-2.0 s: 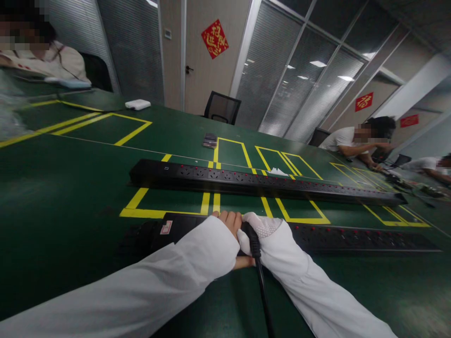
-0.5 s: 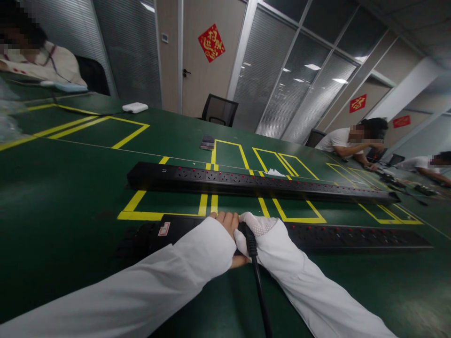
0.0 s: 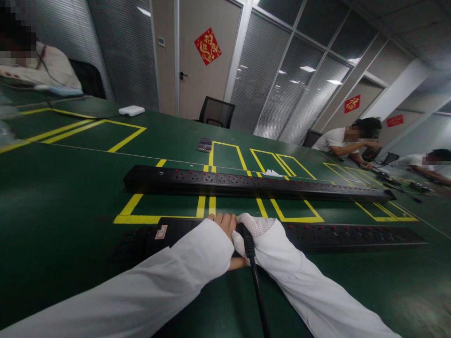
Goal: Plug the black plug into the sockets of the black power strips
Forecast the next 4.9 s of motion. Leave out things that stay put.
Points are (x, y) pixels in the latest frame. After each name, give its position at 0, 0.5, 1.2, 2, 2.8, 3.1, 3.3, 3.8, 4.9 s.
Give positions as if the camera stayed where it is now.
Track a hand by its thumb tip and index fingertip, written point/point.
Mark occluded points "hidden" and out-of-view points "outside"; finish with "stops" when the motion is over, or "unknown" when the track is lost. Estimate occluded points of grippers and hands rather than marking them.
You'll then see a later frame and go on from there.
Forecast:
left hand: (242, 255)/(234, 218) (239, 251)/(234, 218) (242, 253)/(235, 218) (243, 256)/(234, 217) (239, 251)/(235, 218) (237, 246)/(234, 218) (236, 243)/(234, 217) (236, 245)/(234, 217) (236, 230)/(234, 216)

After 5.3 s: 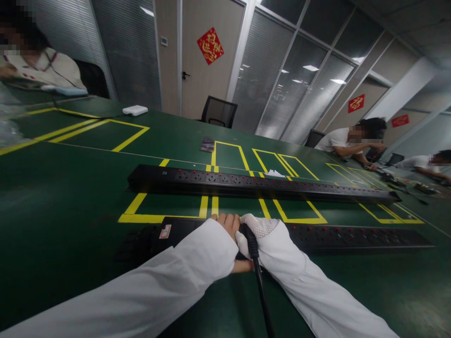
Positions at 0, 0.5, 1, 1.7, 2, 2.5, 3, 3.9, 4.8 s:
black plug with cable: (249, 236) (249, 235) (249, 237) (249, 237) (267, 223) (301, 210) (299, 219) hidden (283, 226)
left hand: (238, 231)/(236, 216) (236, 225)/(236, 216) (241, 234)/(235, 218) (242, 236)/(236, 217) (249, 254)/(237, 219) stops
right hand: (239, 233)/(241, 222) (240, 233)/(241, 222) (239, 233)/(241, 222) (240, 233)/(241, 223) (257, 220)/(254, 213) (286, 208)/(282, 206) (282, 215)/(279, 213) unknown

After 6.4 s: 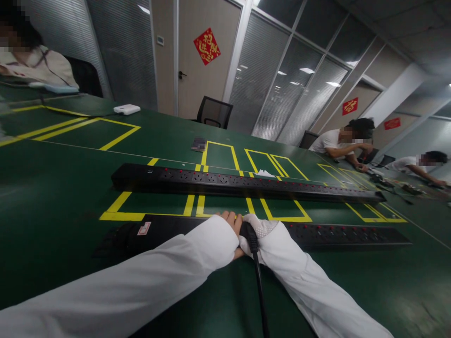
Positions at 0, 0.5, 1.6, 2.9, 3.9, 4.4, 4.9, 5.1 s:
black plug with cable: (249, 234) (215, 240) (212, 243) (215, 243) (214, 240) (217, 243) (216, 238) (216, 239)
long black power strip: (269, 235) (239, 242) (236, 244) (237, 244) (237, 241) stops
left hand: (242, 246)/(239, 217) (211, 256)/(212, 221) (209, 241)/(210, 221) (206, 228)/(211, 220) (207, 231)/(212, 220) (208, 238)/(211, 220) (209, 231)/(210, 223) (211, 236)/(211, 223)
right hand: (242, 239)/(243, 220) (207, 246)/(211, 226) (201, 248)/(208, 227) (210, 240)/(210, 227) (205, 249)/(205, 225) (213, 228)/(211, 229) (209, 246)/(207, 225) (211, 248)/(209, 226)

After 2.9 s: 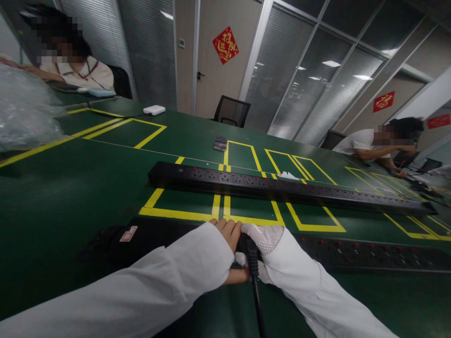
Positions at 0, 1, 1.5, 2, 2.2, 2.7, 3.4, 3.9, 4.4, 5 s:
left hand: (237, 229)/(240, 221) (239, 232)/(241, 221) (239, 240)/(240, 221) (240, 233)/(239, 224) (242, 238)/(240, 224) (242, 241)/(239, 225) (241, 236)/(240, 223) (242, 256)/(239, 224) (241, 256)/(239, 223) (240, 235)/(240, 221)
right hand: (244, 243)/(242, 229) (240, 252)/(238, 226) (243, 230)/(240, 230) (244, 249)/(239, 227) (246, 251)/(241, 228) (242, 251)/(240, 225) (241, 256)/(242, 231) (241, 253)/(241, 227) (240, 250)/(240, 226) (243, 245)/(241, 226)

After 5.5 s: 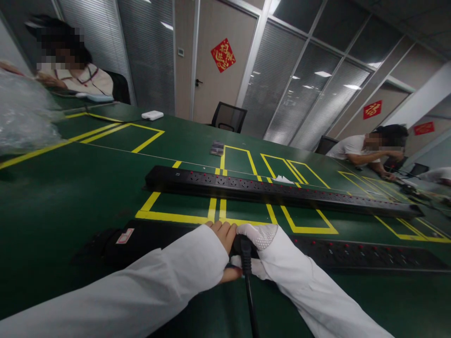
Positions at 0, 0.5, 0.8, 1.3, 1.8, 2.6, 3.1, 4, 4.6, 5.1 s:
left hand: (236, 249)/(234, 226) (234, 247)/(235, 227) (235, 249)/(235, 226) (235, 238)/(237, 223) (234, 235)/(237, 223) (230, 232)/(233, 227) (231, 231)/(233, 232) (232, 234)/(234, 227) stops
right hand: (235, 256)/(235, 229) (237, 255)/(237, 232) (237, 251)/(236, 232) (244, 239)/(238, 232) (241, 242)/(237, 230) (239, 234)/(234, 220) (242, 235)/(232, 220) (240, 247)/(239, 229) (238, 250)/(237, 227) (240, 251)/(236, 233)

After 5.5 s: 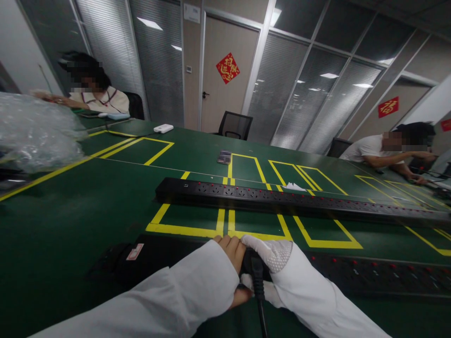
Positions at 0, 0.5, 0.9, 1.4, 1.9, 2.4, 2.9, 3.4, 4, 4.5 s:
left hand: (240, 251)/(242, 248) (243, 253)/(241, 248) (241, 253)/(242, 247) (241, 252)/(243, 246) (242, 252)/(243, 245) (244, 259)/(243, 247) (245, 264)/(243, 246) (241, 256)/(242, 247) stops
right hand: (248, 280)/(243, 239) (248, 268)/(242, 236) (251, 262)/(242, 233) (248, 280)/(242, 232) stops

